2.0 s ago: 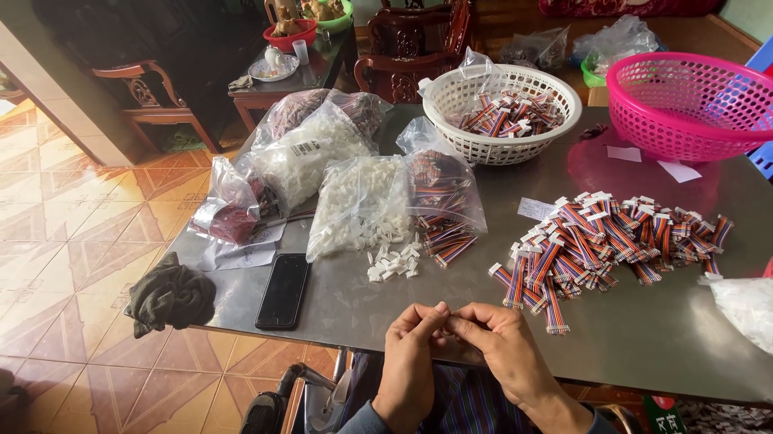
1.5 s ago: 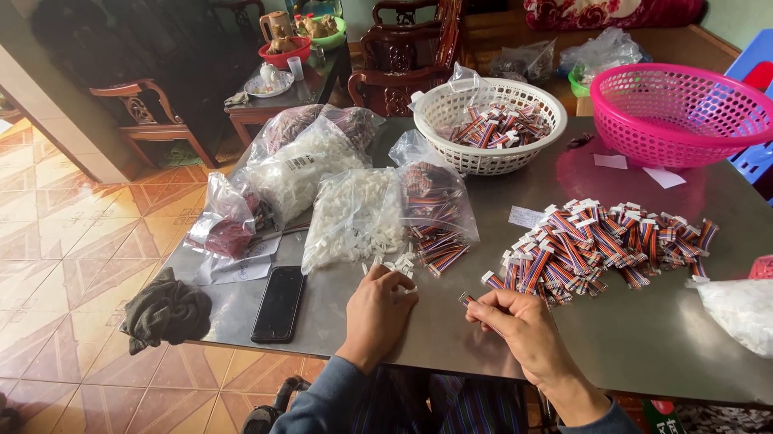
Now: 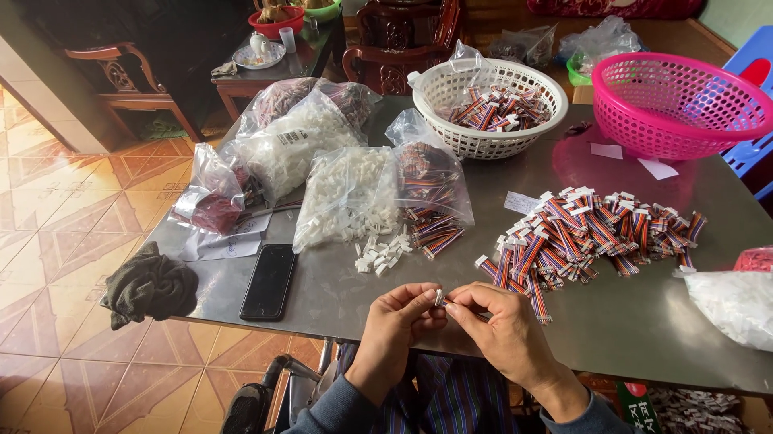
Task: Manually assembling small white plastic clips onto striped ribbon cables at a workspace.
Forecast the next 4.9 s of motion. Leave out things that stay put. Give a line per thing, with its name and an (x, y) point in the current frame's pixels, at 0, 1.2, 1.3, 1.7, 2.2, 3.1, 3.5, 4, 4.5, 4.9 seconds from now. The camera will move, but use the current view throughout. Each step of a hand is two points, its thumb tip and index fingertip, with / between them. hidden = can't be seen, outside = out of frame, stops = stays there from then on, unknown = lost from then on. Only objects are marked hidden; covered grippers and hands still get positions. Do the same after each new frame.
striped ribbon cable: (449, 305) (456, 309) (455, 306) (451, 303) (447, 302) (446, 304) (444, 310) (445, 310) (445, 313) (461, 329)
left hand: (435, 293)/(440, 289) (441, 309)/(446, 297) (439, 307)/(445, 297) (435, 302)/(441, 294) (436, 299)/(441, 293) (427, 300)/(441, 292) (436, 288)/(438, 300) (438, 288)/(439, 305) (436, 286)/(433, 310) (436, 293)/(430, 313)
right hand: (449, 306)/(447, 314) (450, 311)/(457, 327) (454, 308)/(458, 324) (450, 309)/(447, 318) (446, 306)/(448, 320) (442, 312)/(442, 314) (439, 305)/(441, 322) stops

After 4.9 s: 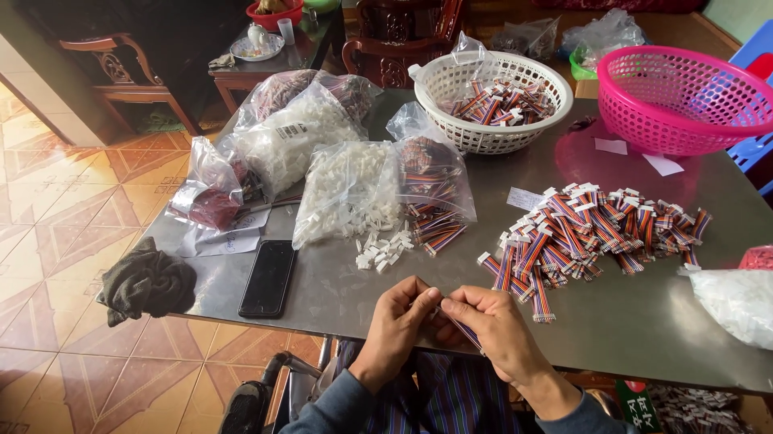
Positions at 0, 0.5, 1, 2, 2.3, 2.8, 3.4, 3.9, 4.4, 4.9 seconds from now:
striped ribbon cable: (463, 327) (455, 305) (505, 265) hidden hidden hidden hidden hidden hidden hidden
small white plastic clip: (436, 309) (465, 278) (490, 253) hidden hidden hidden hidden hidden hidden hidden
striped ribbon cable: hidden hidden hidden (455, 290) (453, 280) (456, 303) (450, 330) (469, 337) (451, 309) (457, 292)
left hand: (437, 290)/(431, 310) (446, 282)/(440, 302) (427, 250)/(438, 248) (448, 311)/(439, 272) (450, 303)/(433, 265) (453, 327)/(439, 273) (450, 301)/(442, 305) (453, 306)/(440, 313) (444, 301)/(440, 294) (385, 270)/(380, 276)
right hand: (442, 303)/(437, 319) (447, 297)/(449, 315) (498, 278)/(508, 252) (463, 274)/(458, 265) (445, 300)/(440, 296) (450, 294)/(447, 293) (438, 310)/(438, 324) (446, 319)/(456, 333) (445, 305)/(445, 314) (455, 292)/(454, 305)

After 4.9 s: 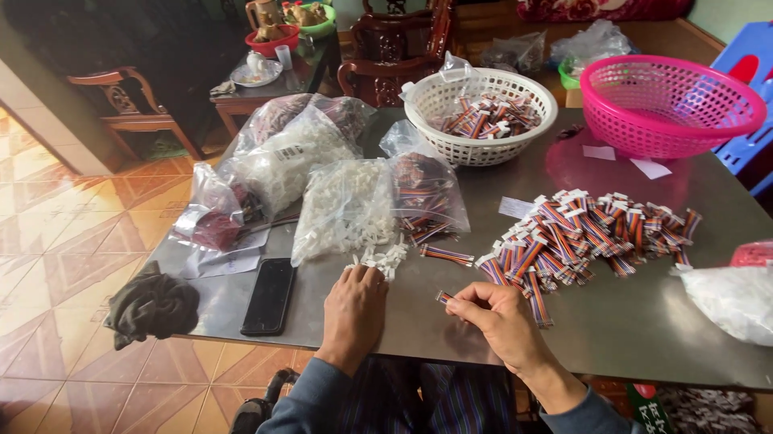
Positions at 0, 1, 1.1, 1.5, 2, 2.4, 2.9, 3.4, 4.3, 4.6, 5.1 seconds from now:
striped ribbon cable: (451, 301) (448, 308) (447, 308) (448, 309) (448, 311) (450, 314) (447, 310) (446, 307) (444, 308) (442, 312) (437, 312)
small white plastic clip: hidden (436, 301) (437, 301) (436, 303) (437, 307) (439, 311) (435, 308) (437, 305) (432, 303) (428, 307) (457, 285)
left hand: (382, 283)/(377, 289) (432, 297)/(439, 293) (432, 297)/(439, 294) (432, 298)/(438, 294) (435, 302)/(441, 301) (435, 306)/(440, 307) (434, 308)/(437, 303) (434, 305)/(439, 300) (430, 303)/(435, 297) (426, 297)/(431, 304) (428, 297)/(429, 312)
right hand: (449, 302)/(448, 315) (450, 312)/(446, 318) (452, 311)/(448, 318) (452, 312)/(449, 319) (449, 312)/(447, 326) (449, 316)/(450, 331) (448, 314)/(447, 325) (445, 310)/(444, 322) (439, 316)/(438, 327) (439, 314)/(436, 328) (433, 309)/(436, 325)

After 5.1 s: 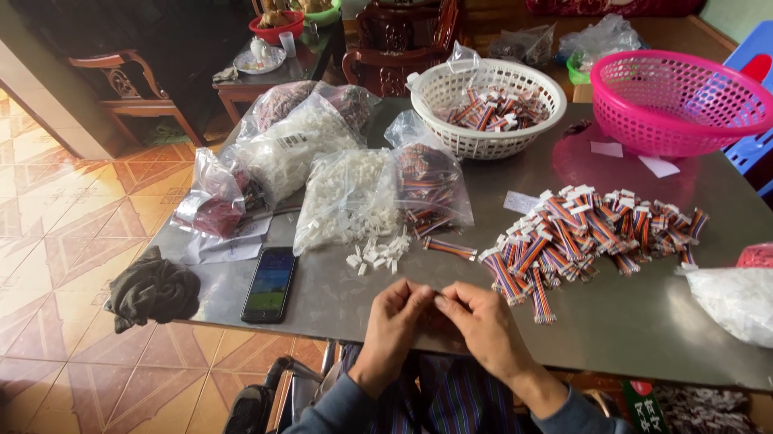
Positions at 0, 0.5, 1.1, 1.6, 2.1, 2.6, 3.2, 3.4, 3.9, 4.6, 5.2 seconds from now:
striped ribbon cable: (440, 304) (500, 273) (503, 269) hidden hidden hidden hidden hidden hidden hidden hidden
small white plastic clip: (460, 277) (486, 258) (484, 266) hidden hidden hidden hidden hidden hidden hidden hidden
striped ribbon cable: (451, 247) (451, 247) (455, 239) (463, 278) (455, 281) (457, 291) (454, 309) (446, 332) (461, 344) (437, 308) (455, 293)
left hand: (431, 289)/(431, 303) (422, 258)/(438, 242) (432, 259)/(445, 231) (454, 310)/(443, 267) (448, 303)/(450, 311) (454, 311)/(453, 322) (452, 334)/(450, 338) (451, 306)/(442, 307) (460, 314)/(453, 317) (434, 293)/(431, 306) (373, 280)/(366, 286)
right hand: (436, 301)/(438, 317) (483, 288)/(495, 267) (492, 270)/(504, 253) (449, 301)/(448, 305) (442, 305)/(435, 302) (444, 310)/(443, 308) (445, 305)/(450, 309) (436, 317)/(442, 325) (442, 324)/(452, 333) (436, 303)/(427, 310) (451, 295)/(457, 310)

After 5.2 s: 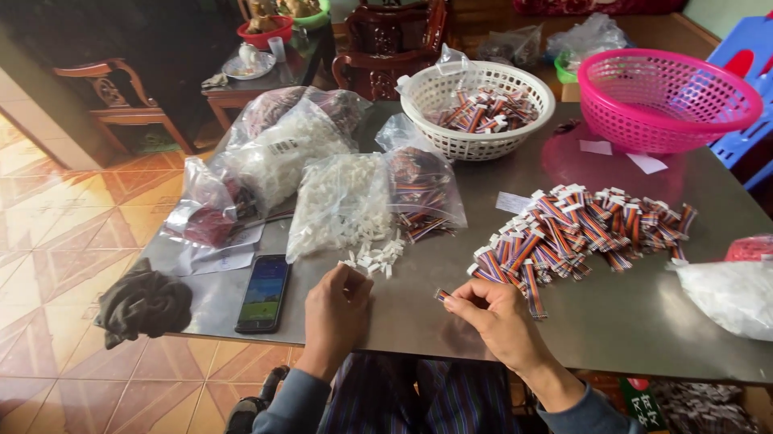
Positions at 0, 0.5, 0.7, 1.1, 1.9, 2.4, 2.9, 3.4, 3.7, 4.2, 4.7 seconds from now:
small white plastic clip: hidden (432, 297) (433, 298) (434, 300) (438, 307) (441, 311) (434, 302) stops
left hand: (366, 286)/(360, 293) (428, 294)/(433, 291) (429, 296)/(434, 293) (430, 296)/(435, 294) (434, 304)/(441, 299) (436, 312)/(438, 302) (431, 305)/(434, 299) (430, 302)/(435, 294) stops

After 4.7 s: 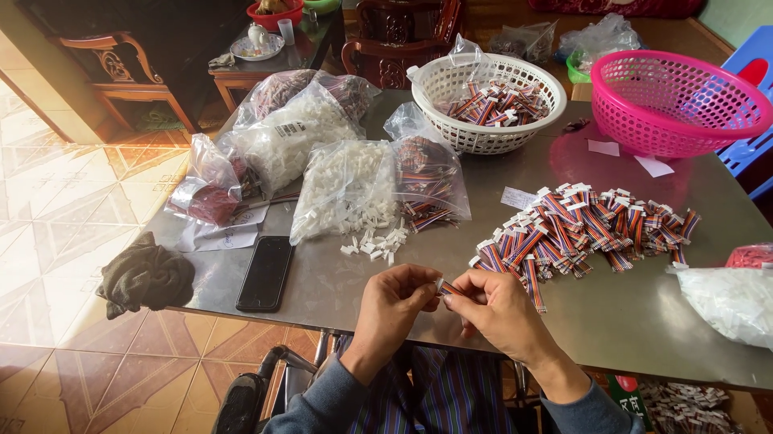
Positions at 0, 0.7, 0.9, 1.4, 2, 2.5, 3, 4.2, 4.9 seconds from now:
striped ribbon cable: (452, 291) (443, 292) (442, 292) (443, 297) (443, 302) (453, 288) (503, 264) hidden hidden
small white plastic clip: (438, 283) (432, 286) (430, 287) (431, 293) (432, 301) (463, 277) (488, 257) hidden hidden
striped ribbon cable: hidden hidden hidden hidden hidden hidden hidden (453, 286) (448, 310)
left hand: (435, 284)/(442, 280) (428, 286)/(435, 283) (428, 277)/(434, 280) (438, 283)/(439, 296) (436, 280)/(433, 298) (446, 273)/(439, 292) (419, 223)/(426, 226) (451, 310)/(443, 263) (447, 290)/(441, 291)
right hand: (445, 298)/(445, 307) (438, 299)/(440, 299) (440, 296)/(433, 304) (440, 296)/(436, 307) (440, 292)/(437, 300) (449, 286)/(446, 294) (496, 269)/(505, 262) (443, 290)/(447, 290) (441, 295)/(442, 305)

